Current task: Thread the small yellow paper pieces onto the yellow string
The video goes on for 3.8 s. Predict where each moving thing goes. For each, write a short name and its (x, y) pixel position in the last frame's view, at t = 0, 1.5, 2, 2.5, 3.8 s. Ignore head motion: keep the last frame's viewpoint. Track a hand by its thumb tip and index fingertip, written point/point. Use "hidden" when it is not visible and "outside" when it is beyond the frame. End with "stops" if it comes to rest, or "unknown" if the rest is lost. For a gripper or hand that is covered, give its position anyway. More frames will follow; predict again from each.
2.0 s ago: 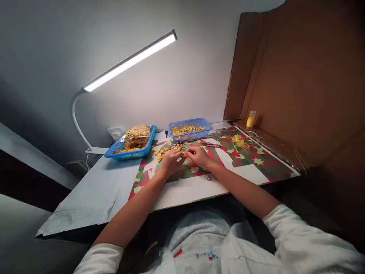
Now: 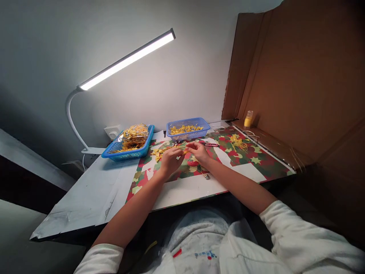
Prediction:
yellow string with threaded paper pieces: (193, 158) (185, 157) (177, 157) (178, 156) (182, 153)
left hand: (184, 153)/(182, 158) (179, 157)/(178, 161) (173, 159)/(168, 163) (180, 158)/(173, 161) (180, 149)/(176, 151)
right hand: (185, 148)/(186, 146) (243, 120)/(241, 124) (270, 129)/(267, 128) (235, 122)/(233, 124) (184, 151)/(186, 153)

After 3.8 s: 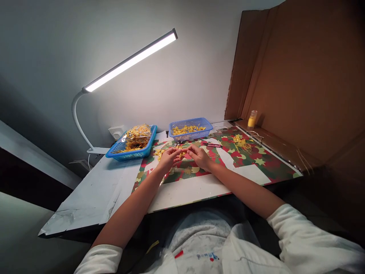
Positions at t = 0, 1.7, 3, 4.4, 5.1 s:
yellow string with threaded paper pieces: (184, 153) (203, 185) (202, 180) stops
left hand: (182, 149)/(178, 151) (200, 188)/(204, 191) (177, 159)/(176, 155) (182, 153)/(180, 155) (186, 151)/(190, 153)

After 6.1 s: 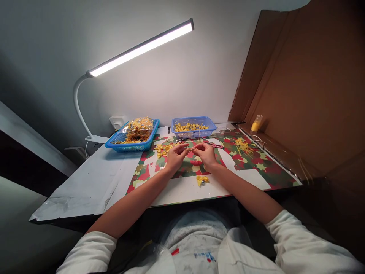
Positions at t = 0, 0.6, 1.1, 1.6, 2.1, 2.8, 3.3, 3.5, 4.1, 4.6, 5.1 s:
left hand: (191, 150)/(189, 145) (190, 148)/(187, 148) (189, 148)/(188, 149) (190, 148)/(189, 148) (189, 148)/(185, 147) (190, 149)/(186, 149) (193, 152)/(190, 151) (194, 154)/(193, 152) (192, 153)/(192, 153) (200, 170)/(194, 170) (202, 182)/(196, 178)
right hand: (191, 148)/(196, 148) (192, 147)/(197, 146) (191, 149)/(197, 148) (190, 147)/(197, 148) (205, 140)/(206, 147) (194, 150)/(198, 148) (193, 152)/(197, 158) (193, 152)/(198, 157) (194, 150)/(196, 157) (194, 150)/(199, 155) (194, 151)/(199, 156)

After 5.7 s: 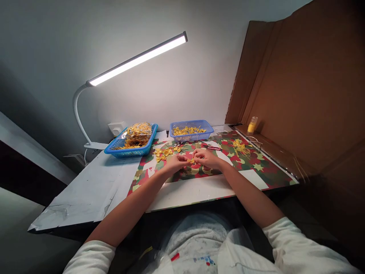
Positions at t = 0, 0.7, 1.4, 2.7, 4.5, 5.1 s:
left hand: (194, 164)/(190, 165) (193, 161)/(189, 162) (194, 160)/(190, 161) (193, 157)/(189, 160) (190, 160)/(185, 162) (187, 160)/(184, 162)
right hand: (194, 159)/(197, 164) (193, 158)/(196, 161) (194, 158)/(195, 161) (193, 155)/(198, 161) (196, 147)/(197, 149) (225, 120)/(226, 124)

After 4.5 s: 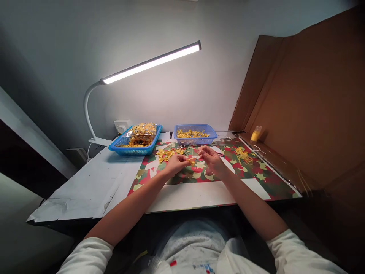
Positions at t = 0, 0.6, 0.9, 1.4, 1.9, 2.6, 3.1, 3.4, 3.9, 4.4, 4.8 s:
yellow string with threaded paper pieces: (192, 161) (191, 160) (191, 163) (190, 164) (186, 158) (184, 151) (181, 148) (178, 148) (178, 149) (197, 175) (185, 150)
left hand: (192, 163)/(188, 165) (190, 164)/(186, 165) (189, 166)/(189, 166) (187, 166)/(186, 168) (183, 160)/(182, 161) (183, 152)/(180, 151) (178, 147)/(176, 147) (174, 145)/(171, 145) (175, 145)/(172, 147) (197, 172)/(190, 172) (184, 149)/(180, 150)
right hand: (201, 151)/(201, 153) (233, 127)/(233, 131) (243, 114)/(243, 119) (263, 90)/(269, 95) (291, 80)/(303, 85) (229, 151)/(231, 155) (228, 153)/(233, 155) (234, 154)/(237, 155) (222, 154)/(223, 157) (214, 141)/(212, 140) (198, 145)/(198, 148)

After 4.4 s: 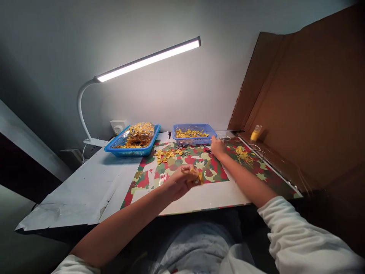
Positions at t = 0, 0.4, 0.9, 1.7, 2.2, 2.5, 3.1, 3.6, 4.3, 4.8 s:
yellow string with threaded paper pieces: (197, 177) (185, 151) (186, 154) (187, 154) (187, 156) stops
left hand: (198, 175)/(190, 175) (184, 150)/(180, 151) (185, 153)/(181, 154) (185, 154)/(181, 156) (185, 155)/(182, 155) (184, 156)/(181, 155) (187, 157)/(183, 157) (187, 156)/(183, 157) (188, 156)/(183, 159) (191, 158)/(188, 157)
right hand: (213, 141)/(212, 141) (198, 146)/(198, 149) (191, 158)/(190, 161) (191, 158)/(190, 161) (191, 158)/(189, 160) (192, 158)/(190, 160) (194, 158)/(192, 162) (194, 158)/(192, 161) (191, 158)/(190, 160) (191, 157)/(190, 157)

